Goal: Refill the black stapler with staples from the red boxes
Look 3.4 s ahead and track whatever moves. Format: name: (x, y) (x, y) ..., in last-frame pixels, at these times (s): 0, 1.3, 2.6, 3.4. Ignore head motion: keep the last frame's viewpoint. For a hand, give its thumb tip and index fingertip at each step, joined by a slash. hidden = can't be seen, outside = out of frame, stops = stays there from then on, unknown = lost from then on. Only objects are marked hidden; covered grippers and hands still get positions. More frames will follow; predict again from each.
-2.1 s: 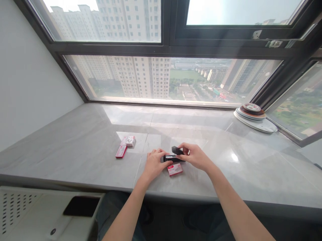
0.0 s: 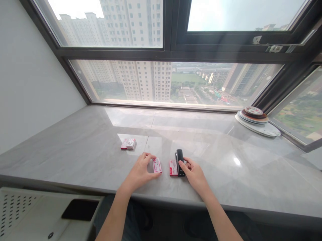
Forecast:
black stapler: (180, 163) (180, 163) (182, 165) (187, 160)
red staple box: (157, 165) (173, 167) hidden hidden
red staple box: (125, 144) (128, 161) (175, 167) (180, 165)
small white patterned box: (131, 143) (131, 143) (137, 144) (178, 153)
left hand: (159, 172)/(158, 160) (128, 167)/(128, 156) (137, 141)/(135, 141) (177, 151)/(174, 148)
right hand: (181, 162)/(181, 160) (181, 163)/(182, 162) (181, 181)/(189, 160) (183, 176)/(182, 165)

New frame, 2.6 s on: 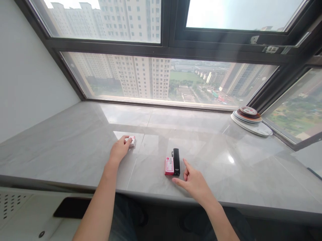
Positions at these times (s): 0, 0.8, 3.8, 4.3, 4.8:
black stapler: (176, 162) (181, 158) (222, 157) stops
red staple box: (170, 165) (175, 163) (217, 161) stops
small white patterned box: (131, 141) (173, 150) (210, 150) stops
left hand: (131, 138)/(130, 138) (172, 149)/(169, 146) unknown
right hand: (175, 178)/(184, 158) (178, 173)/(176, 162) (179, 164)/(178, 153) stops

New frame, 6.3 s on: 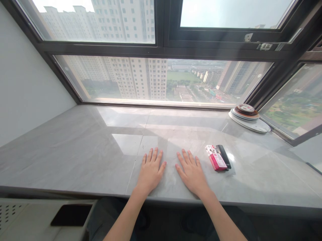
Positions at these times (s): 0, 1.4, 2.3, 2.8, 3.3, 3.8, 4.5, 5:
black stapler: (224, 157) (224, 157) (178, 158) (171, 159) (174, 160) (174, 159) (174, 163) (162, 160)
red staple box: hidden hidden hidden hidden (152, 164) (152, 164) (159, 171) (161, 175)
red staple box: (218, 161) (218, 161) (171, 160) (153, 160) (137, 144) (127, 163) (125, 166) (125, 166)
small white patterned box: (210, 150) (210, 150) (170, 148) (150, 151) (150, 148) stops
left hand: (164, 163)/(164, 151) (164, 163)/(164, 151) (160, 158)/(161, 150) (159, 160)/(150, 147) (140, 147)/(137, 139) (130, 162)/(129, 156) (160, 173)/(158, 167) (164, 180)/(165, 163)
right hand: (178, 166)/(178, 153) (179, 164)/(178, 154) (178, 155)/(175, 155) (171, 156)/(170, 154) (175, 157)/(175, 153) (174, 158)/(175, 153) (178, 166)/(177, 160) (159, 158)/(162, 155)

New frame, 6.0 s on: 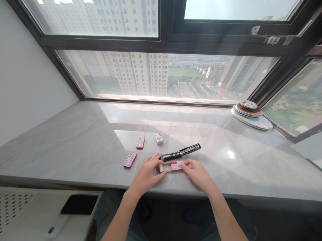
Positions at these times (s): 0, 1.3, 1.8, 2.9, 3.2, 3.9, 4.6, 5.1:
black stapler: (180, 153) (180, 153) (180, 153) (172, 152) (167, 153) (171, 153) (177, 158) (152, 153)
red staple box: (174, 166) (164, 166) (172, 165) (170, 165) (170, 166) (138, 159) hidden hidden
red staple box: (140, 143) (140, 143) (140, 143) (140, 143) (140, 143) (140, 143) (152, 140) hidden
small white patterned box: (159, 139) (159, 139) (159, 139) (159, 139) (159, 139) (159, 139) (159, 139) (146, 145)
left hand: (165, 172)/(165, 165) (163, 171)/(166, 160) (162, 168)/(163, 162) (174, 168)/(170, 158) (174, 171)/(171, 162) (144, 159)/(141, 158) (163, 148)/(162, 139) (147, 155)/(150, 147)
right hand: (182, 163)/(184, 169) (165, 157)/(164, 158) (181, 164)/(181, 168) (177, 151)/(179, 148) (169, 155)/(170, 151) (172, 155)/(174, 152) (177, 156)/(178, 152) (151, 153)/(150, 147)

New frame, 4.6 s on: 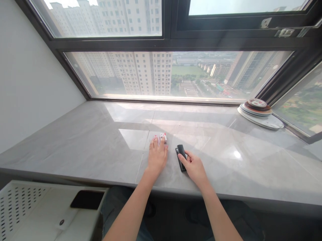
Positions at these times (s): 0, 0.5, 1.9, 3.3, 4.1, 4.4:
black stapler: (181, 157) (156, 152) (137, 144) stops
red staple box: (156, 139) hidden (128, 138) stops
small white patterned box: (163, 138) (150, 143) (133, 138) stops
left hand: (167, 147)/(166, 138) (151, 154)/(153, 146) (171, 161)/(171, 147) unknown
right hand: (181, 155)/(182, 151) (155, 152)/(154, 146) (190, 162)/(188, 149) unknown

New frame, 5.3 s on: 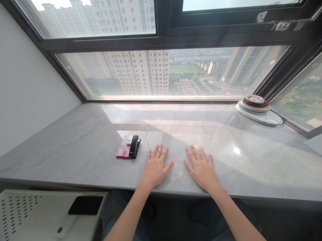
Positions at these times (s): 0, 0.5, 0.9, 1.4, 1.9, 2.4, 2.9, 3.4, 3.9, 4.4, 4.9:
black stapler: (134, 147) (134, 147) (134, 147) (134, 147) (135, 149) (177, 146) (179, 145) stops
red staple box: (126, 152) (126, 152) (126, 152) (126, 152) (126, 152) (126, 152) (126, 152) (126, 152) (153, 162) (174, 161) (179, 162)
left hand: (171, 162)/(169, 148) (171, 162)/(169, 148) (172, 162)/(169, 148) (171, 166)/(169, 149) (169, 173)/(173, 158) (171, 163)/(172, 151) (171, 162)/(168, 148) (149, 153)/(146, 145) (150, 167)/(155, 158) (170, 167)/(172, 156) (169, 166)/(172, 154)

